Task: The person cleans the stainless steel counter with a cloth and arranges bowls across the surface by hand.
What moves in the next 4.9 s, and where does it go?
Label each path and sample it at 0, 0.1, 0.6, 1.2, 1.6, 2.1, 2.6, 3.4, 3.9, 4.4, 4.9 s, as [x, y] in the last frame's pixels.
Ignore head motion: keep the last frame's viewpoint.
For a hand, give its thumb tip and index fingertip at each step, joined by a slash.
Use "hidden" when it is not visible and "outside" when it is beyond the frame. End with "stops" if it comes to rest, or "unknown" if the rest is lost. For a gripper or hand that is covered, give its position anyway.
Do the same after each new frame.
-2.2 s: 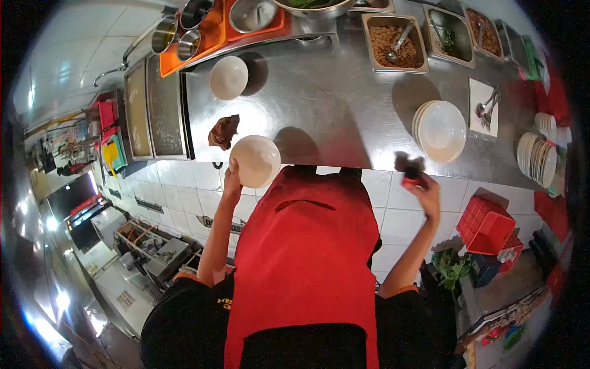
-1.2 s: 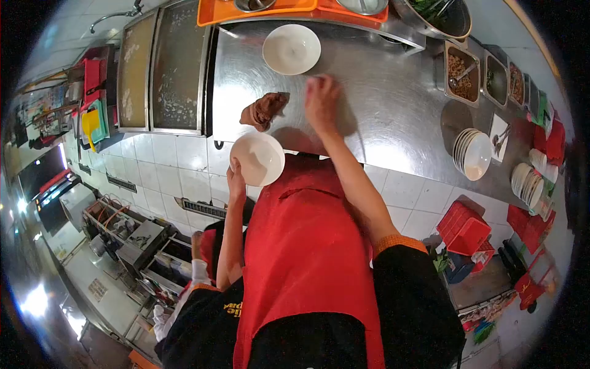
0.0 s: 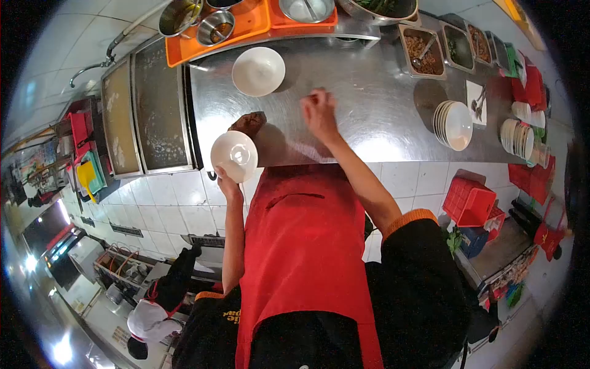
white bowl: [234, 156] [227, 148] [202, 107] [211, 93] stops
small red and black scrub brush: [316, 98] [341, 87] [324, 109] [407, 107] [413, 102] [397, 105] [415, 132] [455, 159] [425, 141] [409, 127] [419, 134]
brown cloth: [248, 124] [248, 124] [248, 124] [248, 124] [264, 124] [264, 124] [259, 118] stops
steel pan of minced meat with spoon: [423, 52] [423, 52] [423, 52] [423, 52] [423, 52] [423, 52] [423, 52] [418, 65] [303, 148] [276, 155] [281, 150]
left hand: [216, 164]/[223, 163] [209, 160]/[217, 156] [189, 124]/[199, 123] [205, 108]/[206, 112] [264, 131]/[251, 127] [265, 132]/[252, 122] [357, 100]/[356, 92] [398, 66]/[396, 58] [278, 159]/[274, 144] [254, 165]/[256, 155] [257, 161]/[261, 150]
right hand: [310, 104]/[309, 99] [321, 98]/[320, 93] [321, 114]/[320, 110] [393, 106]/[397, 102] [403, 101]/[406, 99] [393, 107]/[395, 103] [406, 129]/[409, 127] [446, 153]/[453, 151] [415, 137]/[417, 135] [404, 126]/[408, 124] [408, 128]/[411, 126]

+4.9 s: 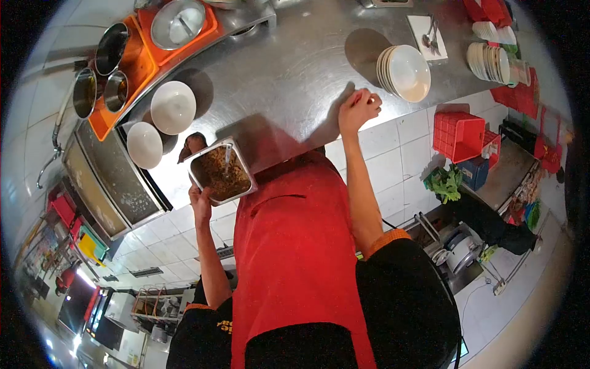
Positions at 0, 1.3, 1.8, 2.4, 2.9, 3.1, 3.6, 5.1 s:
small red and black scrub brush: [363, 98] [340, 38] [304, 18] outside [292, 24] [273, 39] [267, 35] [286, 39]
right hand: [348, 96]/[351, 93] [327, 39]/[328, 32] [290, 21]/[289, 13] [288, 12]/outside [288, 35]/[287, 26] [270, 46]/[268, 38] [261, 44]/[261, 40] [271, 46]/[275, 39]

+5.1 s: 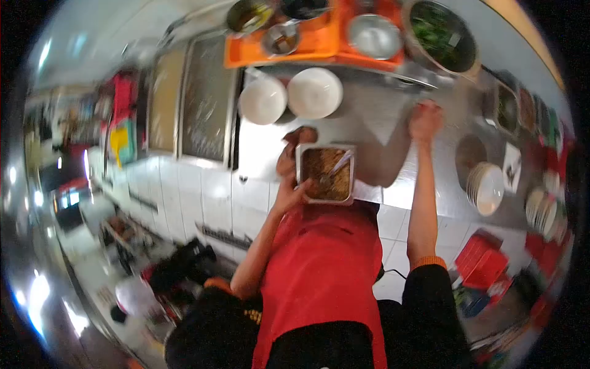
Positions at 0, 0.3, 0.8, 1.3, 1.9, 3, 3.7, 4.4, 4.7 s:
small red and black scrub brush: [426, 109] [414, 119] [344, 136] [356, 94] stops
brown cloth: [295, 146] [295, 146] [295, 146] [300, 147] [348, 188] [363, 140] [401, 125] [430, 159] [434, 198]
steel pan of minced meat with spoon: [325, 173] [327, 170] [255, 170] [259, 157] [250, 160] stops
left hand: [310, 180]/[309, 179] [305, 183]/[307, 176] [245, 190]/[245, 182] [241, 168]/[239, 167] [323, 186]/[320, 166] [318, 199]/[319, 196] [350, 198]/[349, 197] [360, 205]/[360, 205] [372, 196]/[372, 197]
right hand: [416, 107]/[422, 104] [404, 117]/[413, 117] [336, 137]/[341, 125] [295, 159]/[293, 150] [351, 194]/[342, 183] [351, 130]/[373, 112] [415, 113]/[430, 104] [448, 159]/[461, 156] [454, 198]/[466, 201]

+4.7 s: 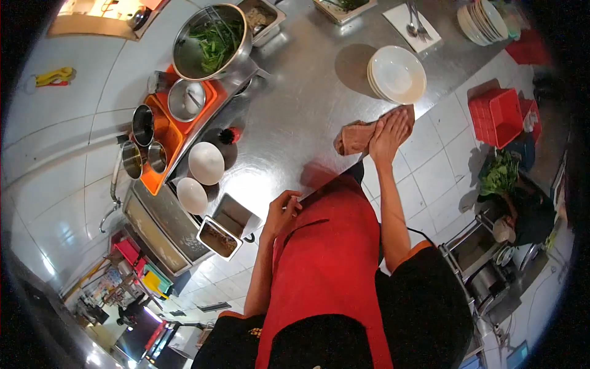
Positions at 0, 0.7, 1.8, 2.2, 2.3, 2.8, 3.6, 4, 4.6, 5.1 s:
brown cloth: [373, 132] [343, 147] [386, 126] [397, 114] [399, 111] [363, 81] [346, 87] [359, 105] [384, 134] [380, 137]
stack of white bowls: [396, 75] [396, 75] [396, 75] [390, 76] [390, 77] [308, 122] [288, 138] stops
left hand: [296, 197]/[300, 195] [295, 134]/[297, 135] [376, 110]/[367, 91] [386, 65]/[379, 51] [383, 67]/[377, 55] [298, 126]/[290, 127] [264, 177]/[255, 177] [154, 254]/[147, 257] [103, 226]/[98, 230] [105, 223]/[104, 225]
right hand: [378, 120]/[394, 108] [331, 142]/[341, 120] [387, 112]/[395, 99] [406, 103]/[409, 85] [406, 104]/[407, 83] [352, 68]/[352, 50] [332, 92]/[317, 81] [340, 102]/[337, 84] [356, 122]/[373, 107] [353, 124]/[368, 110]

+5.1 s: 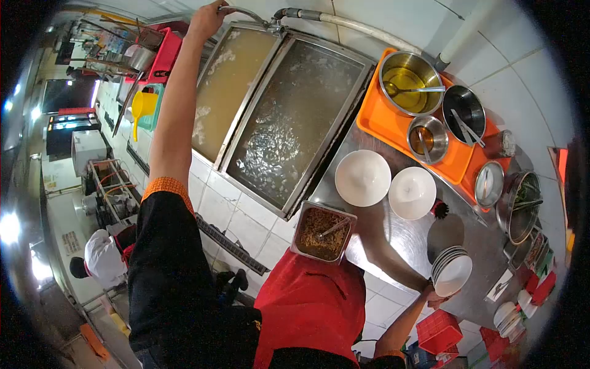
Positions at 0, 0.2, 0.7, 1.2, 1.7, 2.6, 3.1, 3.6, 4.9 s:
brown cloth: [437, 299] [437, 300] [437, 300] [435, 302] [438, 302] [478, 282] [488, 271] [476, 294] [501, 252]
steel pan of chopped green onions: [520, 253] [520, 253] [520, 253] [520, 253] [520, 253] [520, 253] [520, 253] [522, 252] [470, 303]
left hand: [232, 8]/[224, 5] [228, 6]/[216, 6] outside/[231, 4] [268, 18]/[271, 24] [238, 37]/[240, 35] [436, 331]/[438, 327] [433, 333]/[435, 330] [515, 266]/[517, 253] [458, 314]/[461, 305]
right hand: [442, 279]/[455, 287] [443, 279]/[455, 287] [444, 280]/[455, 287] [441, 285]/[452, 291] [446, 283]/[457, 286] [483, 270]/[494, 267] [496, 258]/[506, 251] [481, 289]/[487, 282] [498, 249]/[498, 240]

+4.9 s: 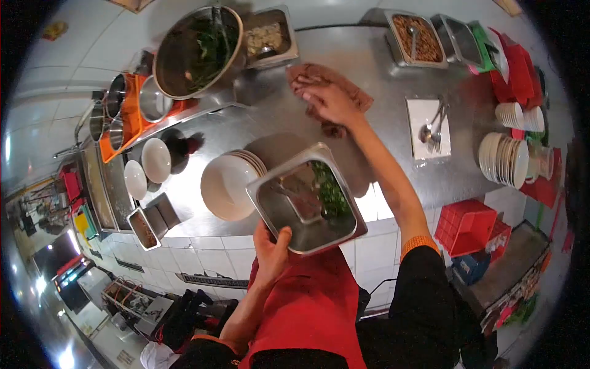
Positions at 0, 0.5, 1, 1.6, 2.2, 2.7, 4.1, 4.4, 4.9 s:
brown cloth: [329, 95] [352, 206] [386, 201] [358, 179] [391, 202] [356, 139] [359, 167] stops
steel pan of minced meat with spoon: [143, 229] [143, 229] [143, 229] [143, 229] [143, 229] [143, 229] [143, 229] [143, 229] [155, 213]
steel pan of chopped green onions: [305, 200] [340, 88] [337, 61] stops
left hand: [288, 228]/[284, 214] [328, 111]/[324, 105] [330, 139]/[324, 132] [275, 253]/[274, 248] [202, 213]/[191, 206] [215, 202]/[208, 205] [193, 217]/[184, 211] [155, 234]/[158, 251] [165, 223]/[165, 228]
right hand: [306, 98]/[301, 91] [335, 214]/[330, 200] [386, 191]/[401, 178] [352, 155]/[379, 149] [396, 209]/[386, 206] [328, 134]/[332, 114] [226, 193]/[222, 180] [203, 196]/[214, 172] [201, 199]/[203, 181]

